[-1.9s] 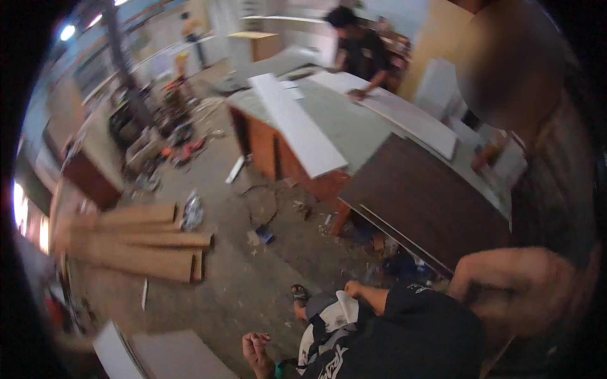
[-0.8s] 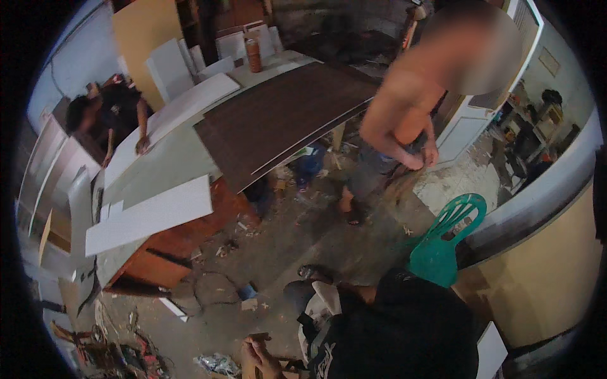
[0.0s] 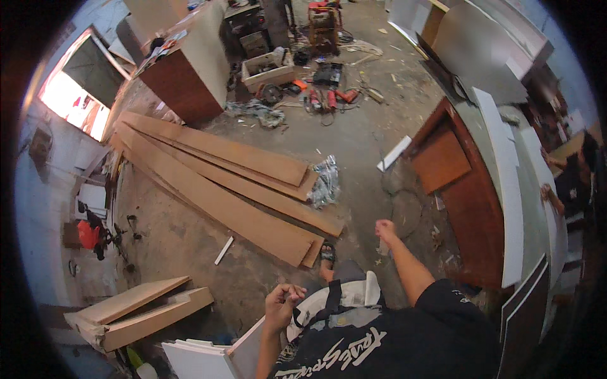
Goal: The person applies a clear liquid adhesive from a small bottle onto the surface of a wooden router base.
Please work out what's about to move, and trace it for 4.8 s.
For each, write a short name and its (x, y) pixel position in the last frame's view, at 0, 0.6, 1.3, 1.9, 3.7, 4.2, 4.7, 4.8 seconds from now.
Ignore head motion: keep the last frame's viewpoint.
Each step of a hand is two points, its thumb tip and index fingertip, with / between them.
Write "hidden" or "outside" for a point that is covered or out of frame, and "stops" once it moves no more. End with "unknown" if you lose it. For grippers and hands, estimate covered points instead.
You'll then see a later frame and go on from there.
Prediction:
left hand: (298, 290)/(297, 292) (238, 220)/(244, 229) (197, 150)/(199, 153) (178, 92)/(178, 94) (107, 101)/(107, 100) (100, 100)/(100, 101) (111, 79)/(112, 79) (113, 75)/(114, 76)
right hand: (380, 224)/(380, 225) (381, 267)/(389, 262) (315, 184)/(314, 178) (258, 123)/(260, 118) (100, 96)/(101, 96) (97, 96)/(98, 93) (108, 75)/(111, 72) (111, 71)/(113, 69)

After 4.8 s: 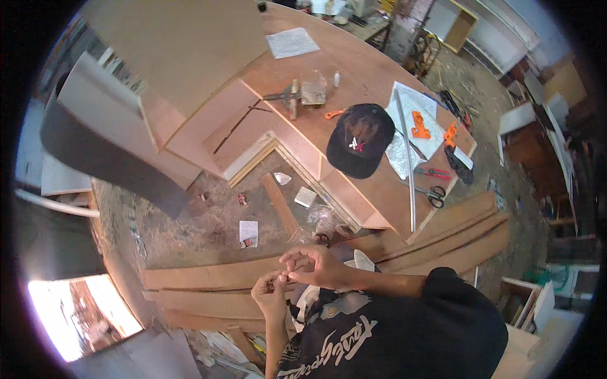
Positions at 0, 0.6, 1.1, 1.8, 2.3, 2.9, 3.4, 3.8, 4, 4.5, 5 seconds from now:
black baseball cap: (360, 139) (360, 139) (360, 139) (364, 136) (314, 130) (282, 73) (230, 58) (219, 68) (209, 84) (191, 89) (197, 95)
left hand: (282, 275)/(280, 273) (251, 204)/(253, 202) (215, 174)/(222, 171) (250, 137)/(259, 141) (281, 120)/(298, 122) (246, 61)/(277, 44) (204, 61)/(236, 39) (193, 92)/(215, 72) (186, 102)/(206, 85) (171, 98)/(192, 79) (172, 93)/(196, 80)
right hand: (292, 278)/(284, 263) (255, 215)/(257, 200) (215, 186)/(217, 177) (364, 124)/(389, 126) (353, 117)/(359, 116) (312, 58)/(328, 47) (240, 62)/(243, 42) (185, 99)/(220, 54) (163, 118)/(201, 69) (148, 153)/(177, 107) (168, 121)/(197, 90)

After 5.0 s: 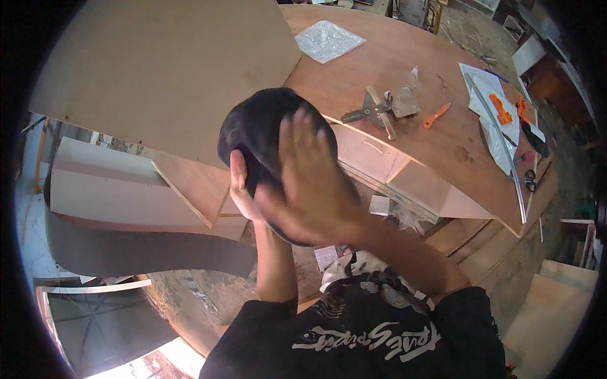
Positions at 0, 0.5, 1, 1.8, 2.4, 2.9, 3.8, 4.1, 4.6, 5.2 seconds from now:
black baseball cap: (278, 156) (286, 156) (294, 159) (287, 36) (330, 51) stops
clear router base with wooden guide: (393, 105) (393, 105) (393, 105) (393, 105) (393, 105) (393, 105) (387, 96) (393, 97) (405, 97) (417, 102)
small white glue bottle: (414, 75) (414, 75) (414, 75) (414, 75) (414, 75) (414, 75) (432, 73) (447, 74) (443, 63) (444, 42)
left hand: (229, 166)/(256, 131) (219, 167)/(247, 134) (248, 167)/(264, 149) (254, 30)/(272, 28) (307, 88)/(306, 87) (344, 112)/(345, 107) (395, 101)/(373, 82) (390, 92)/(371, 86) (374, 69)/(404, 90) (387, 69)/(415, 96)
right hand: (257, 221)/(281, 151) (232, 247)/(251, 173) (266, 204)/(278, 154) (416, 227)/(420, 208) (466, 194)/(467, 182) (437, 116)/(439, 109) (427, 76)/(426, 68) (446, 84)/(444, 62) (438, 72)/(444, 56) (445, 56)/(444, 34)

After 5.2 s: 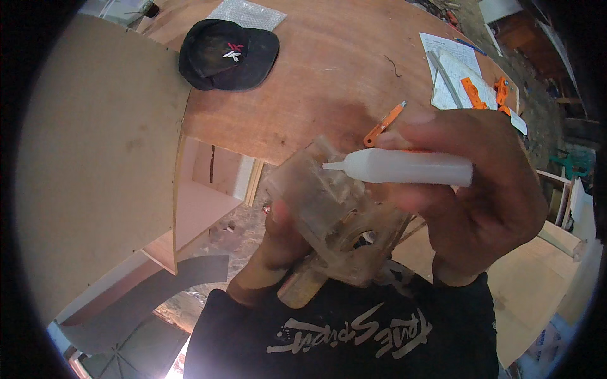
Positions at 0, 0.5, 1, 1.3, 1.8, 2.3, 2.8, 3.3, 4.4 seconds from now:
clear router base with wooden guide: (334, 215) (332, 211) (325, 204) (323, 201) (313, 193) (306, 194) (303, 203) (314, 204) (312, 196)
small white glue bottle: (403, 168) (394, 169) (401, 175) (407, 186) (411, 189) (409, 197) (410, 215) (419, 231) (389, 189)
left hand: (266, 208)/(343, 155) (274, 218)/(323, 148) (296, 228)/(312, 141) (310, 237)/(305, 141) (313, 260)/(282, 128) (239, 221)/(287, 131) (224, 230)/(293, 133) (245, 222)/(292, 141) (257, 207)/(288, 135)
right hand: (391, 206)/(412, 125) (371, 209)/(397, 100) (383, 236)/(415, 102) (389, 246)/(425, 122) (391, 248)/(431, 136) (389, 257)/(429, 140) (382, 271)/(429, 174) (372, 298)/(432, 207) (372, 236)/(400, 155)

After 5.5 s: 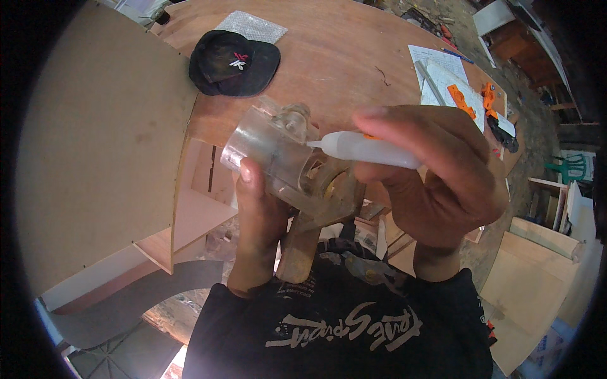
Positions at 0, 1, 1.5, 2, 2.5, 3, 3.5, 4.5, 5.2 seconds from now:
clear router base with wooden guide: (294, 169) (279, 155) (282, 141) (294, 136) (300, 152) (296, 179) (303, 179) (302, 193) (291, 192)
small white glue bottle: (368, 150) (398, 127) (401, 145) (395, 146) (397, 155) stops
left hand: (224, 161)/(289, 121) (230, 139)/(263, 110) (242, 128)/(269, 106) (257, 128)/(277, 109) (238, 154)/(278, 108) (202, 210)/(289, 114) (211, 206)/(306, 118) (211, 220)/(306, 132) (207, 228)/(300, 132)
right hand: (350, 180)/(373, 117) (395, 136)/(405, 111) (401, 148)/(406, 141) (388, 152)/(397, 140) (391, 155)/(402, 141) (390, 156)/(402, 142) (389, 156)/(399, 144) (393, 159)/(402, 147) (393, 156)/(404, 143)

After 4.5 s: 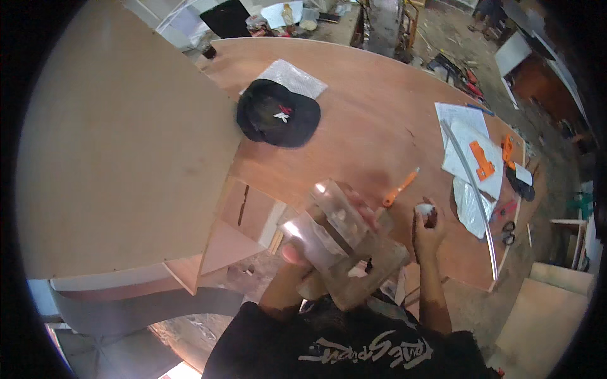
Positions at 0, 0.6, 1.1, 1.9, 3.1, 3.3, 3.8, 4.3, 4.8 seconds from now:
clear router base with wooden guide: (341, 244) (332, 243) (333, 219) (348, 183) (356, 184) (357, 183) (354, 184) stops
left hand: (263, 259)/(348, 195) (258, 265)/(343, 195) (290, 249)/(325, 175) (361, 191)/(336, 159) (376, 191)/(353, 165) (378, 192)/(357, 165) (373, 196)/(351, 164) (367, 203)/(331, 155) (405, 256)/(408, 241)
right hand: (419, 211)/(427, 200) (418, 209)/(429, 197) (417, 209)/(428, 197) (416, 209)/(426, 198) (416, 209)/(426, 198) (416, 208)/(427, 198) (414, 209)/(426, 197) (429, 215)/(437, 205) (416, 253)/(427, 238)

